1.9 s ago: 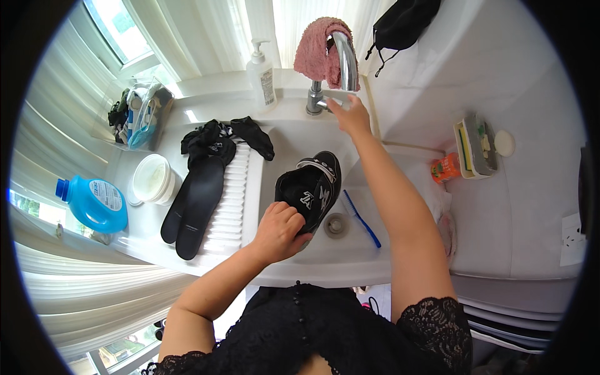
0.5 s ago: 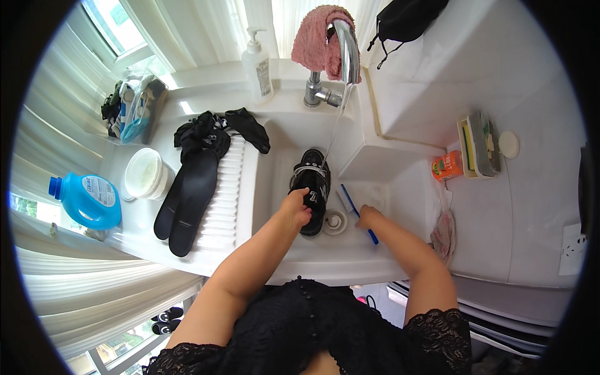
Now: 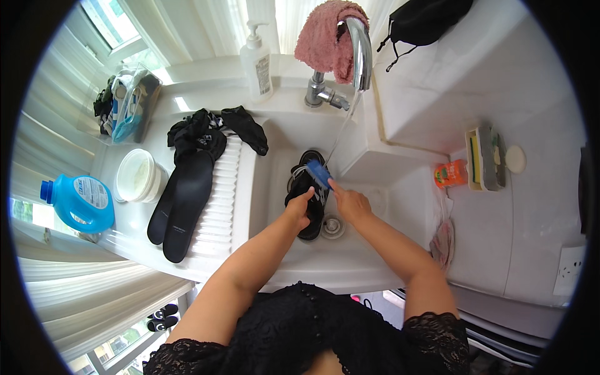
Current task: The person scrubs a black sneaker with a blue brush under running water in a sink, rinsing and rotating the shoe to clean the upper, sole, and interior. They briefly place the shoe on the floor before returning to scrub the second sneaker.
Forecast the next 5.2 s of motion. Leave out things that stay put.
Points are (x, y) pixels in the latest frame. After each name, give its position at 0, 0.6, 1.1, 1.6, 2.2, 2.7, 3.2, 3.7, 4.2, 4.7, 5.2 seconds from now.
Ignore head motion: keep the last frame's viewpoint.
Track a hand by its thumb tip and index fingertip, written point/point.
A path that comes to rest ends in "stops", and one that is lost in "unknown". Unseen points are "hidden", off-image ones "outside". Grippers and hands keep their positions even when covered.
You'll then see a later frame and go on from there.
black sneaker: (307, 187) (309, 195) (313, 199) (322, 183) (321, 183) (318, 184) (321, 187) (318, 189) (319, 186) stops
blue scrub brush: (328, 184) (325, 166) (323, 196) (324, 204) (323, 192) (365, 198) (364, 206) (359, 207) (353, 207) (354, 204) (351, 210)
left hand: (312, 189)/(316, 192) (312, 193)/(312, 196) (313, 190)/(314, 194) (311, 176)/(325, 174) (303, 169)/(319, 170) (318, 185)/(302, 174) (334, 172)/(322, 163) (332, 175)/(319, 157) (332, 175)/(323, 166) (335, 171)/(323, 158) (336, 170)/(325, 169)
right hand: (334, 199)/(330, 184) (330, 189)/(325, 174) (329, 210)/(328, 195) (334, 214)/(330, 197) (333, 202)/(328, 185) (366, 211)/(366, 193) (367, 220)/(367, 204) (363, 228)/(361, 207) (371, 227)/(360, 205) (367, 222)/(360, 202) (364, 226)/(356, 207)

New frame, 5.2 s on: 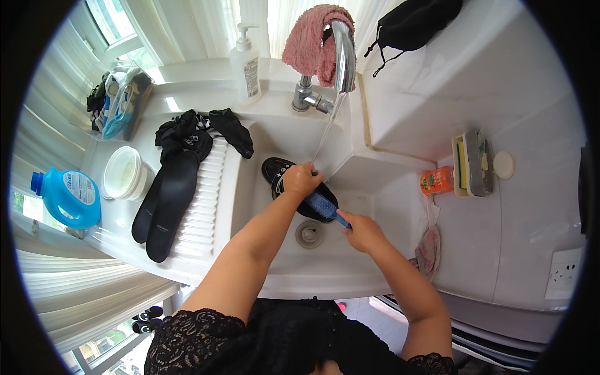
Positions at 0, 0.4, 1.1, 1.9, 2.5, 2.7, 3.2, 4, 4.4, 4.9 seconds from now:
black sneaker: (300, 189) (302, 187) (302, 185) (297, 180) (300, 185) (305, 184) (302, 182) stops
blue scrub brush: (335, 215) (367, 214) (311, 197) (309, 190) (337, 222) hidden hidden hidden hidden hidden
left hand: (321, 175)/(310, 174) (318, 207)/(321, 193) (311, 204)/(317, 204) (299, 190)/(311, 196) (308, 180)/(310, 187) (300, 169)/(307, 176) (291, 172)/(299, 177) (281, 163)/(294, 169) (285, 165)/(298, 174) (284, 166)/(296, 176)
right hand: (347, 231)/(340, 212) (378, 233)/(369, 213) (322, 208)/(317, 198) (319, 203)/(317, 193) (354, 231)/(344, 219) (317, 210)/(313, 195) (305, 198)/(305, 194) (308, 201)/(304, 191) (303, 195)/(301, 188) (306, 199)/(306, 195)

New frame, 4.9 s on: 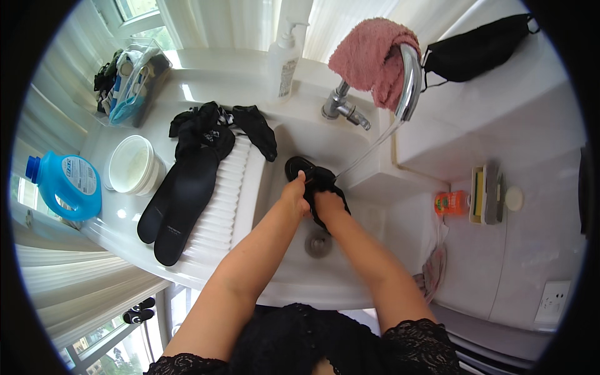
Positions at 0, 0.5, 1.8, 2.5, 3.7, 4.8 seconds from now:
blue scrub brush: hidden hidden (375, 245) (373, 250) (346, 217) (350, 217)
left hand: (302, 170)/(312, 181) (303, 170)/(315, 178) (312, 182)/(314, 182) (302, 169)/(304, 178) (290, 174)/(313, 171) (297, 167)/(318, 164)
right hand: (320, 205)/(320, 202) (323, 207)/(321, 204) (379, 263)/(380, 247) (375, 271)/(376, 251) (346, 230)/(349, 211) (348, 232)/(349, 215)

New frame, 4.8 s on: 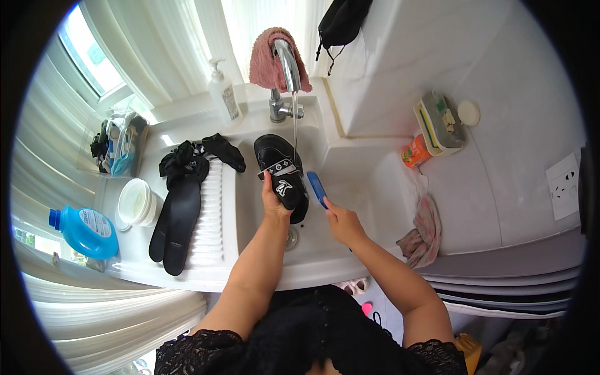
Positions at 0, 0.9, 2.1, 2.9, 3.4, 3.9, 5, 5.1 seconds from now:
black sneaker: (283, 175) (284, 172) (295, 195) (288, 196) (294, 197) (302, 200) (298, 197) (297, 195)
blue scrub brush: (322, 198) (346, 177) (331, 206) (307, 197) (316, 198) (315, 188) (310, 188) (321, 194)
left hand: (263, 170)/(281, 162) (301, 171)/(301, 170) (313, 222)/(303, 201) (308, 204)/(303, 200) (303, 193)/(300, 184) (275, 168)/(291, 172) (297, 171)/(302, 176) (296, 171)/(299, 176)
right hand: (325, 212)/(322, 197) (353, 202)/(349, 183) (337, 211)/(329, 200) (318, 203)/(310, 193) (324, 207)/(317, 195) (320, 196)/(315, 186) (319, 202)/(313, 191) (330, 207)/(323, 195)

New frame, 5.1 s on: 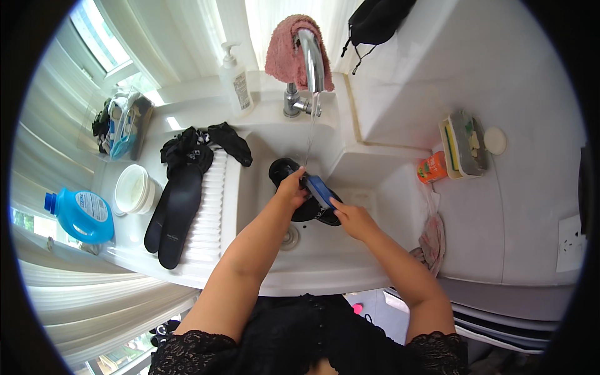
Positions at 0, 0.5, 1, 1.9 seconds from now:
black sneaker: (303, 194) (287, 158) (272, 148) (289, 156)
blue scrub brush: (328, 198) (350, 204) (347, 175) (349, 148)
left hand: (304, 169)/(308, 174) (291, 161)/(284, 150) (280, 163)/(276, 146) (286, 181)/(290, 176)
right hand: (336, 212)/(331, 198) (357, 222)/(358, 205) (339, 191)/(344, 192) (321, 148)/(343, 154)

